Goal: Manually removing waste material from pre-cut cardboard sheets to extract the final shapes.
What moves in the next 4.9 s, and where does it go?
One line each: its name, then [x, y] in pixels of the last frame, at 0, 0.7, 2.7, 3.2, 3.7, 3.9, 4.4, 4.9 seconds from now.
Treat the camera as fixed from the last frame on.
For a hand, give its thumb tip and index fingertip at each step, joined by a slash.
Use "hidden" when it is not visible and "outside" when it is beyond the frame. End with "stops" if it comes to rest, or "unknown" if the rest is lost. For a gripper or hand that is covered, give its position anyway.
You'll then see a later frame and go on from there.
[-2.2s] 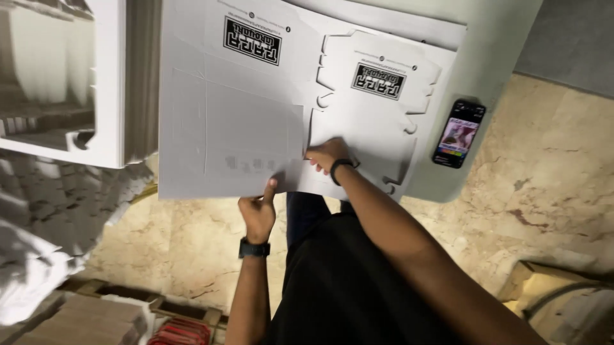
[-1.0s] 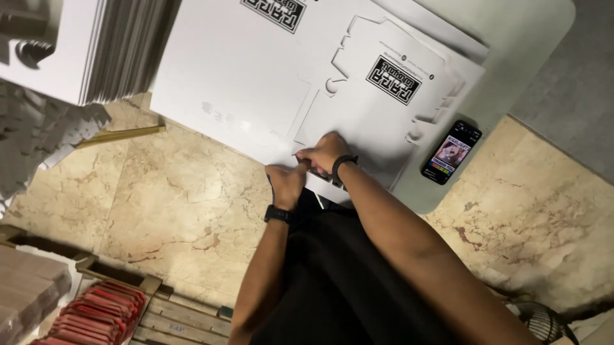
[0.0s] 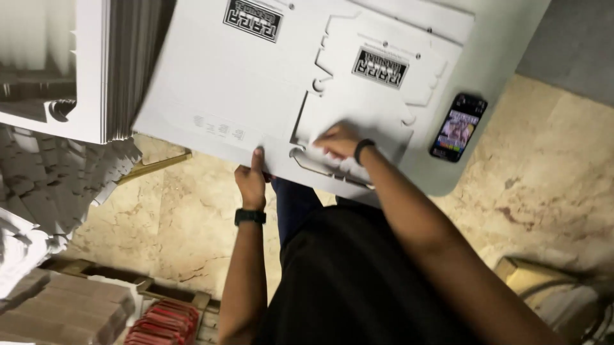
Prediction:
white die-cut box blanks with black logo: [369, 101] [367, 108] [270, 256] outside outside outside outside hidden
large white pre-cut cardboard sheets: [302, 81] [301, 80] hidden [298, 100] [298, 100] [298, 100] [300, 93] [298, 82]
left hand: [262, 153]/[267, 174] [344, 192]/[349, 177] outside/[163, 300] outside outside outside [220, 134]/[219, 144] [219, 140]/[216, 153]
right hand: [318, 149]/[325, 154] [386, 199]/[399, 205] unknown

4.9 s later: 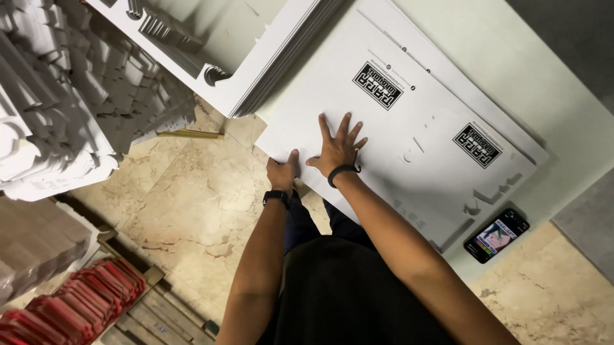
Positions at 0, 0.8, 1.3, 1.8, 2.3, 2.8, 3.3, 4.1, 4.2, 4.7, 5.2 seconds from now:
left hand: [297, 147]/[281, 156] [301, 146]/[286, 154] [308, 146]/[297, 153] [304, 145]/[284, 151] [301, 157]/[291, 161] [294, 142]/[277, 147] [290, 150]/[276, 154] [277, 134]/[270, 123] [284, 129]/[271, 121] [289, 132]/[274, 132] [293, 146]/[273, 139]
right hand: [310, 163]/[324, 118] [308, 165]/[318, 113] [310, 166]/[320, 113] [302, 160]/[321, 112] [308, 155]/[318, 110] [292, 141]/[324, 112] [281, 136]/[328, 101] [288, 133]/[336, 112] [287, 134]/[338, 112] [291, 137]/[338, 113] [282, 147]/[329, 117]

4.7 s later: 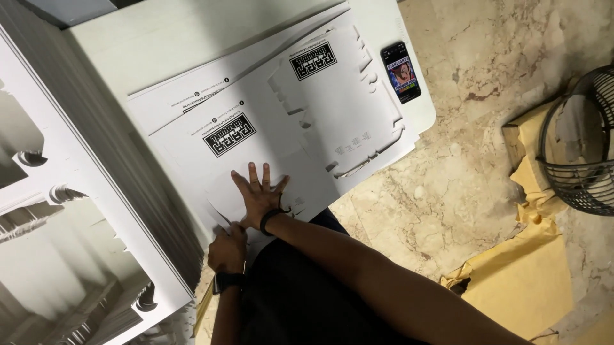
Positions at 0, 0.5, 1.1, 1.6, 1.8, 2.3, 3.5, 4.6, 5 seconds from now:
large white pre-cut cardboard sheets: [286, 136] [288, 133] [293, 130] [290, 130] [292, 130] [295, 133] [298, 132] [300, 135] [292, 138]
left hand: [235, 224]/[231, 235] [248, 229]/[237, 240] [245, 233]/[232, 237] [246, 236]/[231, 239] [248, 233]/[222, 236] [318, 194]/[309, 146] [307, 192]/[301, 141] [216, 183]/[182, 180] [188, 176]/[173, 181]
right hand: [242, 222]/[234, 173] [246, 237]/[235, 182] [250, 235]/[234, 186] [254, 232]/[232, 188] [257, 215]/[244, 187] [339, 190]/[325, 194] [332, 188]/[327, 199] [335, 187]/[330, 201] [340, 205]/[345, 215]

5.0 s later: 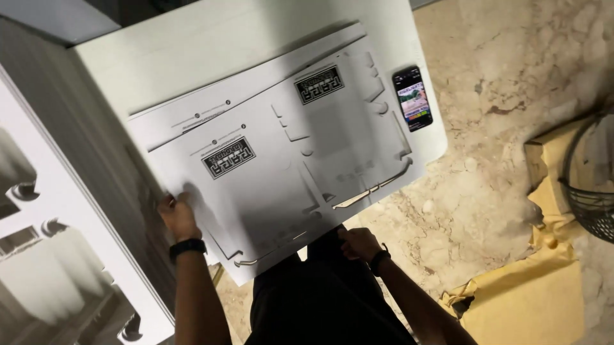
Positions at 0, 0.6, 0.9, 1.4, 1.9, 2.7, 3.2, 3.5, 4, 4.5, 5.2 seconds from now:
large white pre-cut cardboard sheets: [293, 158] [295, 158] [295, 159] [295, 158] [305, 159] [293, 156] [296, 155] stops
left hand: [185, 191]/[171, 195] [194, 198]/[177, 197] [191, 193]/[178, 195] [179, 184]/[170, 193] [202, 180]/[192, 190] [192, 174]/[189, 190] [202, 202]/[190, 201] [208, 215]/[197, 207] [214, 213]/[205, 213] [214, 218]/[201, 214] [211, 211]/[204, 209]
right hand: [336, 231]/[341, 240] [339, 223]/[343, 230] [334, 224]/[338, 230] [325, 218]/[332, 225] [202, 196]/[221, 203] [188, 168]/[209, 193] [197, 176]/[214, 195] [209, 217]/[227, 227] [208, 214]/[226, 208] [214, 221]/[228, 222] [214, 213]/[225, 220]

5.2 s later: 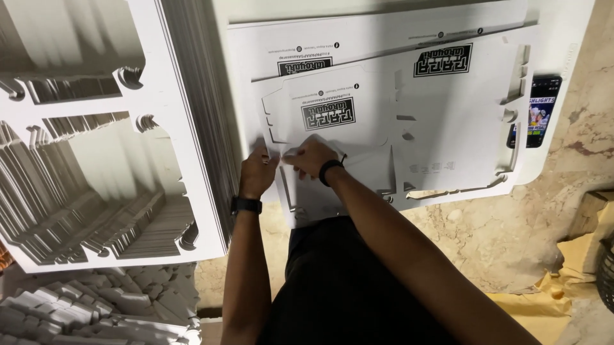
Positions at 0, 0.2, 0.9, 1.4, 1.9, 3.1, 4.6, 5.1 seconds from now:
left hand: [279, 156]/[270, 150] [278, 157]/[269, 154] [284, 168]/[272, 162] [283, 172]/[269, 163] [285, 168]/[262, 146] [392, 120]/[339, 77] [383, 90]/[326, 81] [386, 89]/[326, 82]
right hand: [287, 161]/[295, 173] [286, 162]/[295, 170] [295, 171]/[302, 176] [299, 171]/[304, 173] [391, 130]/[406, 115] [394, 124]/[408, 139] [397, 89]/[404, 91] [389, 87]/[392, 88]

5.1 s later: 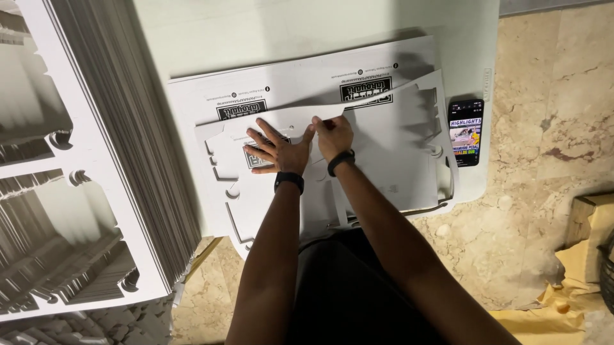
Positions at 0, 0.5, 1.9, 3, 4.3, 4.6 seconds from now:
large white pre-cut cardboard sheets: [331, 155] [332, 162] [323, 169] [323, 178] [330, 174] [331, 171]
left hand: [312, 123]/[257, 121] [314, 151]/[268, 125] [320, 174]/[272, 143] [313, 185]/[281, 144] [230, 209]/[226, 185] [227, 216]/[225, 190]
right hand: [317, 120]/[324, 121] [329, 153]/[340, 146] [321, 171]/[327, 167] [322, 192]/[331, 189] [329, 158]/[338, 146] [277, 220]/[260, 195]

